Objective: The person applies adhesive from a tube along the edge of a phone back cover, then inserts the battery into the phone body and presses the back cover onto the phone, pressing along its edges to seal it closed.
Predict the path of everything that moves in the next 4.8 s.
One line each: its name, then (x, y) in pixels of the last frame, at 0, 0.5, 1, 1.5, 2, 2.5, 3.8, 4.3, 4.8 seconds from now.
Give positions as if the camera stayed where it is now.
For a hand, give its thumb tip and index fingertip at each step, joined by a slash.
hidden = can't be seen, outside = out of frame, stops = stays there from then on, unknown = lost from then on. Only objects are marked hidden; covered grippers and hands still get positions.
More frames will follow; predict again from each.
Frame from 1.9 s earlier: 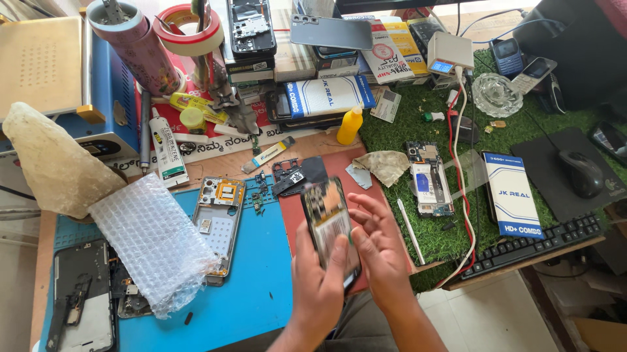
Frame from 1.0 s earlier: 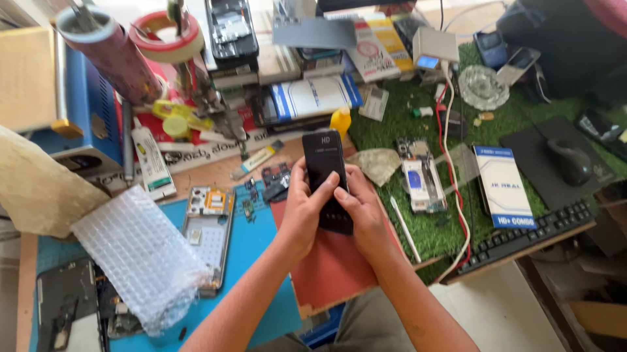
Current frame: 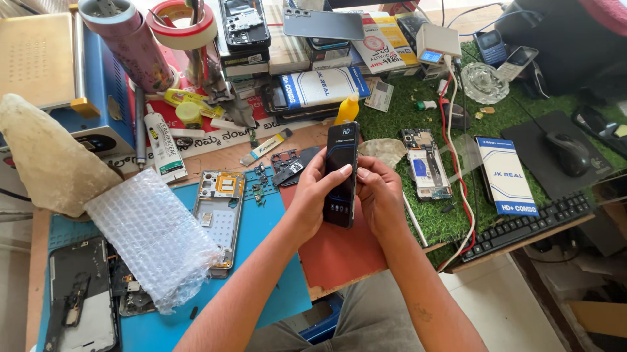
black smartphone with open back: (341, 175) (341, 172) (339, 172) (337, 172) (337, 172) (338, 173) (337, 173) (337, 172) (336, 158)
left hand: (345, 168)/(346, 148) (347, 164)/(345, 145) (345, 165)/(343, 146) (343, 164)/(342, 147) (342, 165)/(343, 148) (343, 164)/(343, 148) (342, 166)/(342, 149) (341, 166)/(340, 148) (317, 149)/(320, 129)

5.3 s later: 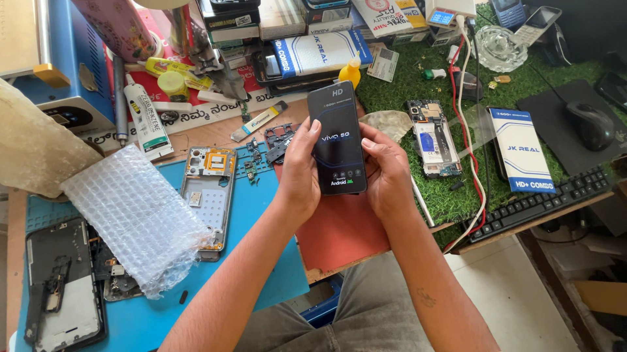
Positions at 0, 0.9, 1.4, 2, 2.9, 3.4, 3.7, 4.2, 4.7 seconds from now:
black smartphone with open back: (337, 138) (337, 140) (326, 135) (322, 134) (340, 142) (332, 142) (337, 145) (333, 142) (332, 142)
left hand: (314, 122)/(327, 109) (304, 126)/(325, 119) (297, 123)/(312, 114) (293, 121)/(307, 118) (310, 126)/(334, 109) (294, 128)/(313, 115) (306, 127)/(332, 115) (301, 126)/(322, 113) (302, 126)/(319, 112)
right hand: (371, 142)/(355, 124) (368, 144)/(357, 121) (348, 157)/(363, 119) (338, 172)/(355, 126) (333, 164)/(366, 119) (333, 167)/(354, 122) (340, 156)/(363, 121) (336, 159)/(358, 121) (334, 163)/(357, 120)

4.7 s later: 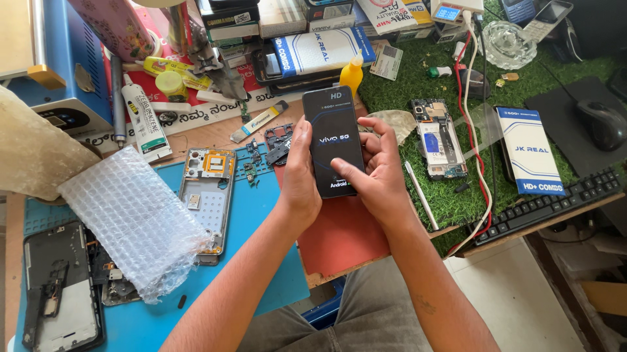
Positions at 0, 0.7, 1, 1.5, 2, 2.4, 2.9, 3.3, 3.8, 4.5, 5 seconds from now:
black smartphone with open back: (334, 142) (326, 135) (327, 138) (330, 140) (324, 137) (311, 132) (310, 132) (308, 130) (318, 133) (325, 133) (363, 125)
left hand: (303, 126)/(321, 111) (298, 119)/(308, 106) (336, 137)/(317, 113) (343, 144)/(320, 114) (337, 140)/(312, 111) (320, 129)/(299, 111) (320, 132)/(296, 113) (324, 131)/(292, 110) (337, 140)/(300, 109) (342, 140)/(303, 107) (334, 133)/(354, 122)
right hand: (337, 163)/(360, 119) (359, 153)/(364, 125) (368, 145)/(369, 125) (362, 150)/(370, 124) (355, 165)/(365, 128) (338, 173)/(343, 162) (338, 169)/(341, 168) (344, 168)/(345, 168) (346, 162)/(346, 157) (348, 157)/(348, 144) (396, 135)/(384, 130)

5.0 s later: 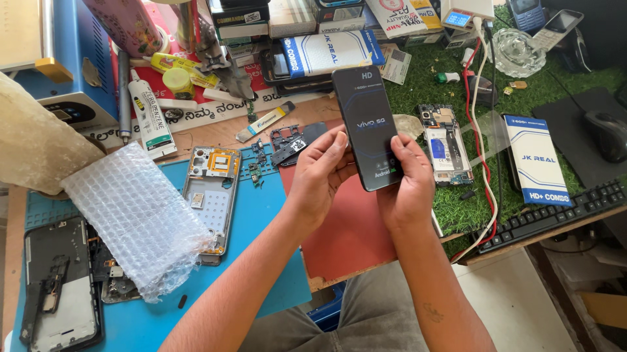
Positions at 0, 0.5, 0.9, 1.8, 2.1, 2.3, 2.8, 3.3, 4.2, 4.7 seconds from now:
black smartphone with open back: (368, 128) (370, 129) (368, 131) (368, 129) (373, 128) (374, 127) (374, 127) (371, 126) (356, 131) (352, 131)
left hand: (340, 135)/(360, 125) (353, 146)/(361, 137) (353, 147)/(359, 141) (355, 152)/(364, 142) (347, 149)/(364, 144) (345, 144)/(362, 152) (348, 142)/(364, 146) (348, 140)/(355, 129) (337, 138)/(346, 134) (335, 138)/(342, 138)
right hand: (401, 139)/(390, 134) (403, 140)/(390, 135) (400, 142)/(387, 134) (403, 142)/(393, 134) (405, 142)/(397, 134) (407, 142)/(399, 133) (407, 142)/(401, 132) (405, 142)/(400, 134) (371, 150)/(368, 141) (369, 151)/(364, 141)

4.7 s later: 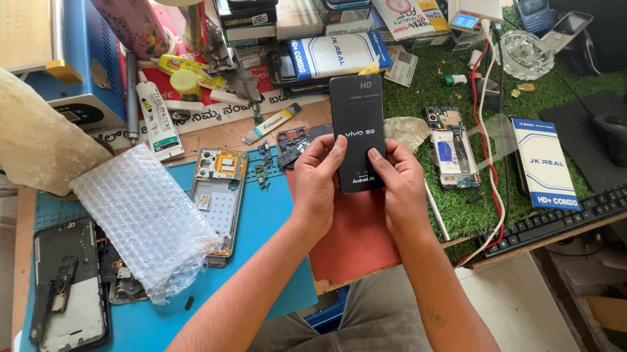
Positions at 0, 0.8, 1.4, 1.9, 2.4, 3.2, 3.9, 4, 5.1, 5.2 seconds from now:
black smartphone with open back: (358, 133) (320, 150) (315, 148) (315, 152) (340, 166) (366, 170) (361, 167) stops
left hand: (340, 140)/(347, 140) (300, 131)/(341, 121) (283, 127)/(339, 119) (288, 127)/(338, 121) (320, 142)/(366, 137) (358, 148)/(390, 151) (351, 144)/(385, 147) stops
right hand: (374, 153)/(370, 143) (380, 162)/(358, 160) (348, 198)/(345, 177) (353, 182)/(353, 168) (357, 169)/(366, 150) (434, 144)/(426, 139) (439, 146)/(438, 137) (438, 146)/(437, 137) (436, 146)/(424, 144) (436, 146)/(424, 146)

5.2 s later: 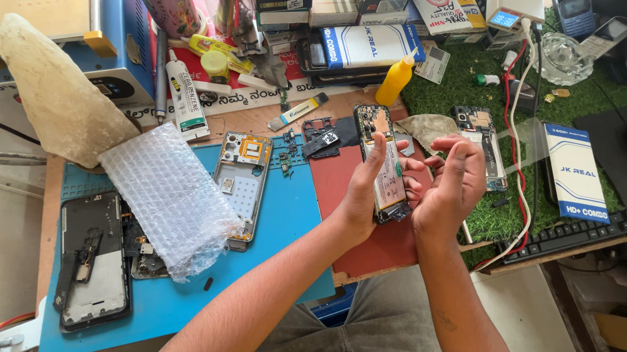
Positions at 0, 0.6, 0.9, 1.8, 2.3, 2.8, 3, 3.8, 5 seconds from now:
black smartphone with open back: (382, 162) (374, 144) (376, 132) (396, 127) (379, 126) (381, 127) (381, 127) (360, 118) (351, 117)
left hand: (372, 137)/(406, 143) (354, 129)/(388, 124) (358, 121)/(369, 117) (337, 101)/(390, 108) (326, 98)/(384, 107) (331, 99)/(385, 105) (331, 100)/(387, 106) (313, 96)/(370, 97) (313, 99)/(376, 110)
right hand: (463, 147)/(449, 146) (398, 166)/(394, 145) (398, 155)/(390, 143) (427, 143)/(411, 133) (389, 154)/(390, 128) (391, 158)/(390, 130) (385, 156)/(390, 133) (394, 156)/(389, 139) (373, 177)/(366, 155)

